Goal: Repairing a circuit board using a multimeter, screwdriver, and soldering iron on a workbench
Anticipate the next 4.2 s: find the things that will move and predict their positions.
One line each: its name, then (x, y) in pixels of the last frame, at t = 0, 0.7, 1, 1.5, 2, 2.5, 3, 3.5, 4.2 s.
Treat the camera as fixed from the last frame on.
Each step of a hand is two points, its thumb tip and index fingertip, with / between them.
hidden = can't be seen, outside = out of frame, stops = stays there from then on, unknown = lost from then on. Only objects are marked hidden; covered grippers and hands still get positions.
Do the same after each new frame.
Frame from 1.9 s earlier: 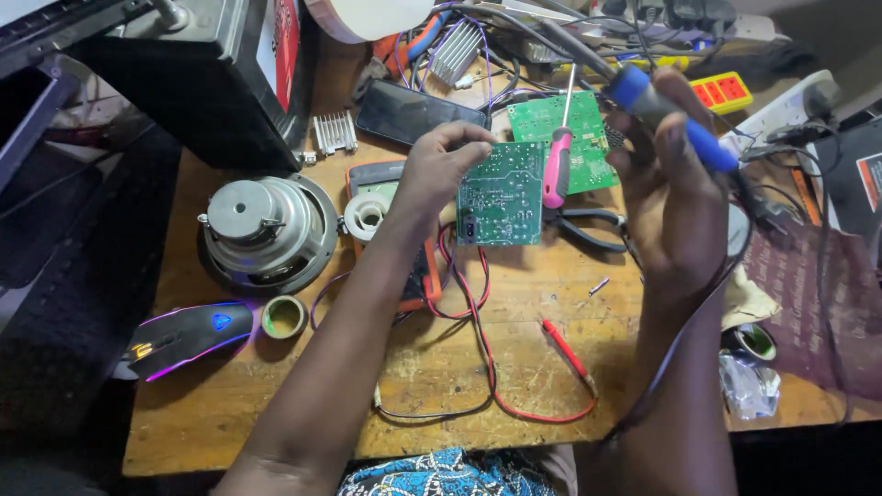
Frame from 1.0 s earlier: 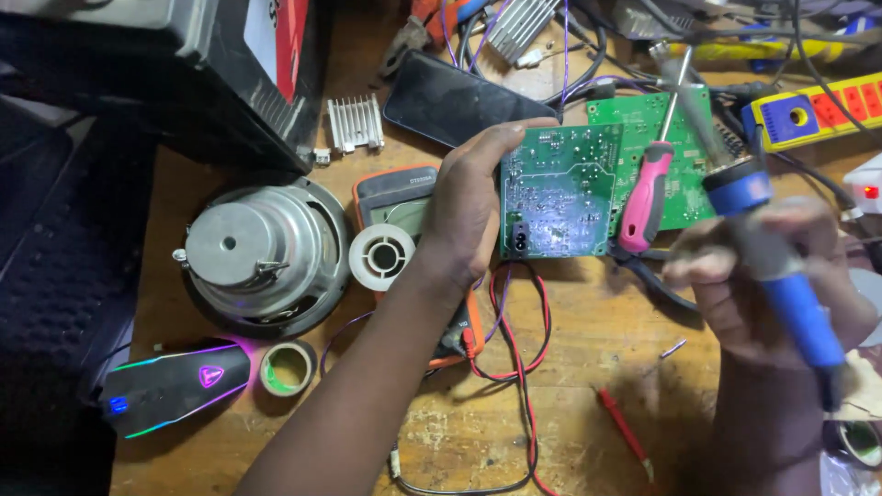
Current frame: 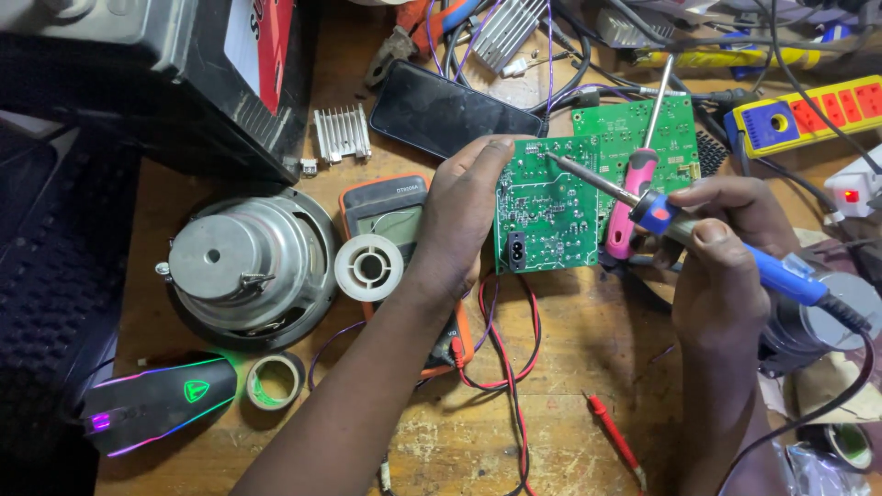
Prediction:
blue soldering iron: (696, 234) (685, 232) (687, 234) (693, 233) (677, 243) (671, 251) (693, 252) stops
right hand: (711, 229)/(691, 199) (697, 232)/(674, 204) (699, 236)/(679, 206) (710, 229)/(686, 199) (687, 236)/(670, 216) (677, 248)/(664, 228) (709, 249)/(688, 221) (710, 248)/(687, 222) (704, 254)/(687, 228)

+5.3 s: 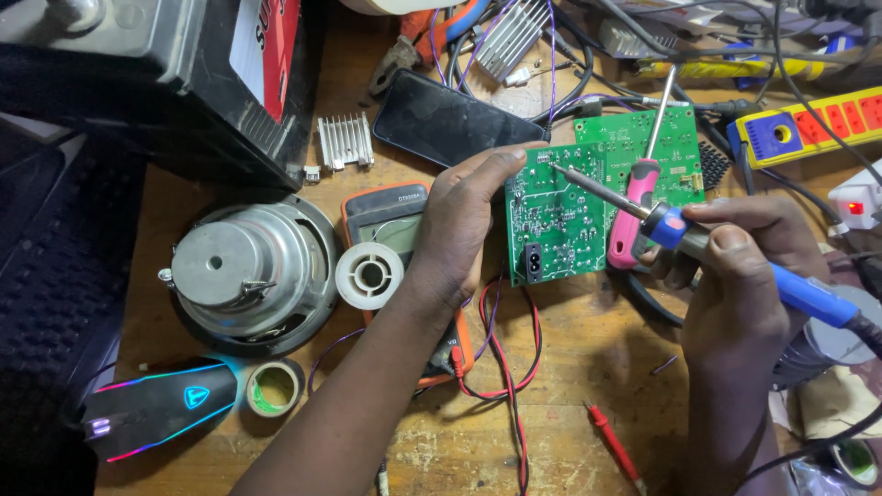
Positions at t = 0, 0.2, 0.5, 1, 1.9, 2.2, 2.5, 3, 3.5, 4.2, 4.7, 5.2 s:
blue soldering iron: (706, 247) (718, 248) (711, 245) (718, 245) (727, 246) (724, 243) (734, 238) (732, 241) (717, 236) (706, 240) stops
right hand: (725, 237)/(701, 219) (735, 243)/(707, 219) (733, 247)/(708, 213) (736, 254)/(723, 218) (730, 276)/(707, 254) (738, 272)/(708, 248) (749, 265)/(721, 247) (749, 267)/(718, 244) (737, 248)/(706, 224) (722, 248)/(698, 231) (725, 249)/(699, 236) (733, 251)/(703, 235)

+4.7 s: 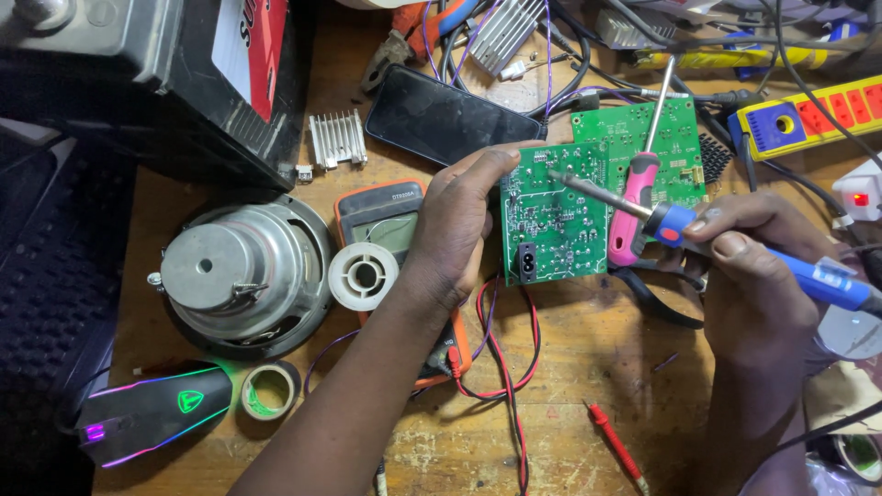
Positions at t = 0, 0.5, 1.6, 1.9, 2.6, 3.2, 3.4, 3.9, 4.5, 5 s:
blue soldering iron: (712, 241) (716, 241) (716, 237) (717, 240) (727, 239) (716, 238) (716, 236) (732, 233) (736, 225) (738, 227)
right hand: (730, 246)/(702, 233) (738, 249)/(707, 232) (729, 251)/(707, 231) (727, 257)/(699, 241) (746, 252)/(720, 236) (731, 260)/(705, 249) (736, 255)/(706, 246) (757, 255)/(725, 237) (758, 243)/(728, 221) (764, 246)/(733, 227)

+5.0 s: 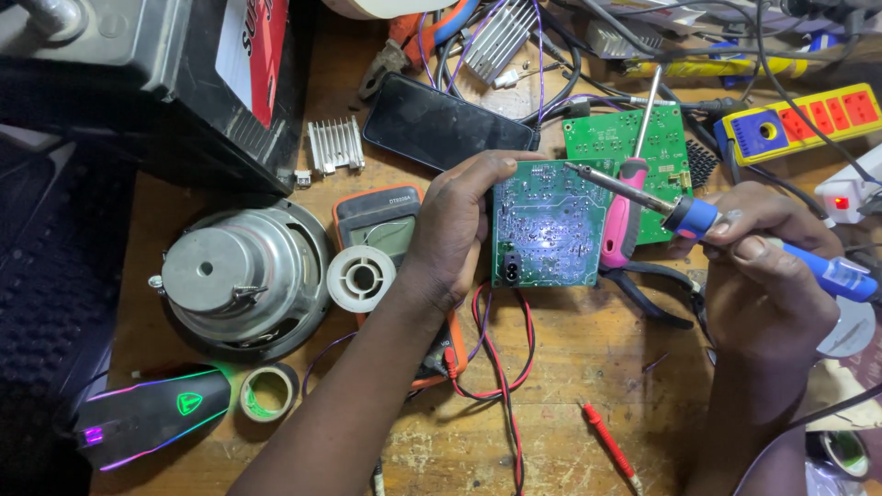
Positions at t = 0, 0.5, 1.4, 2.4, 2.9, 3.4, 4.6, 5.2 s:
dark green circuit board with black socket: (549, 223) (550, 223) (547, 239) (552, 293) (561, 307) (608, 409) (571, 486) (535, 429)
blue soldering iron: (730, 236) (766, 232) (761, 236) (781, 411) (783, 422) stops
red multimeter probe: (609, 441) (609, 441) (609, 441) (609, 441) (609, 441) (609, 441) (647, 459) (640, 454)
left hand: (512, 167)/(544, 159) (512, 164)/(542, 158) (517, 173)/(539, 172) (564, 225)/(562, 232) (562, 274)/(548, 235) (584, 350)/(600, 309) outside/(551, 460) (532, 399)/(531, 379)
right hand: (755, 254)/(725, 235) (797, 252)/(765, 235) (811, 257)/(776, 238) outside/(802, 433) (635, 445)/(622, 431) (666, 474)/(641, 404) outside/(673, 488) (613, 485)/(615, 447)

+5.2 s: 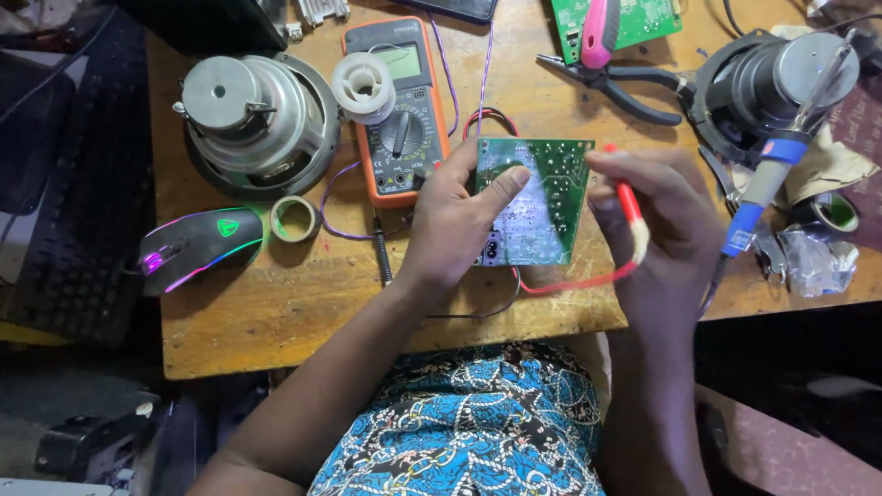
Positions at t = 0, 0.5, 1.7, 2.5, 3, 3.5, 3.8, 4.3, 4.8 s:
red multimeter probe: (627, 201) (592, 179) (574, 183) (577, 183) (578, 179) (580, 180) (585, 181) (591, 163) (620, 175)
left hand: (524, 169)/(523, 158) (526, 180)/(518, 168) (524, 180)/(521, 173) (524, 182)/(512, 183) (524, 184)/(515, 188) (524, 182)/(517, 188) (526, 183)/(516, 189) (527, 184)/(521, 177) (513, 187)/(517, 130)
right hand: (594, 187)/(595, 161) (567, 172)/(566, 162) (554, 171)/(549, 168) (559, 180)/(555, 172) (557, 174)/(554, 172) (555, 176)/(552, 174) (562, 177)/(558, 176) (566, 163)/(561, 155) (612, 183)/(596, 130)

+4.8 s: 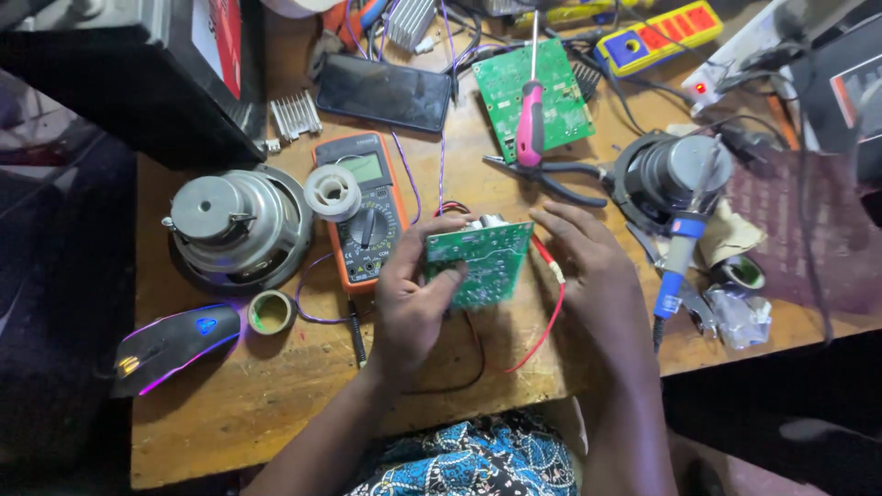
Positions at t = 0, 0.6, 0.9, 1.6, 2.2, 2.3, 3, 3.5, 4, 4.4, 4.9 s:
dark green circuit board with black socket: (477, 262) (489, 176) (470, 179) (476, 183) (476, 184) (475, 183) (473, 182) (477, 184) (479, 181) stops
pink-handled screwdriver: (532, 101) (531, 97) (586, 102) (540, 193) (540, 194) (514, 191) (500, 203) (595, 110) (553, 91) (535, 100) (482, 105)
left hand: (465, 263)/(463, 218) (471, 201)/(490, 141) (448, 215)/(478, 160) (449, 217)/(486, 164) (443, 224)/(488, 171) (442, 225)/(486, 168) (444, 223)/(486, 171) (452, 216)/(486, 168) (453, 209)/(476, 153) (464, 180)/(459, 141) (463, 168)/(455, 142)
right hand: (548, 255)/(528, 214) (514, 126)/(537, 78) (610, 118)/(658, 87) (594, 168)/(707, 81) (547, 139)/(654, 110) (511, 165)/(613, 72) (494, 203)/(562, 156) (599, 135)/(675, 117) (564, 137)/(558, 122) (547, 118)/(546, 109) (529, 95)/(489, 108)

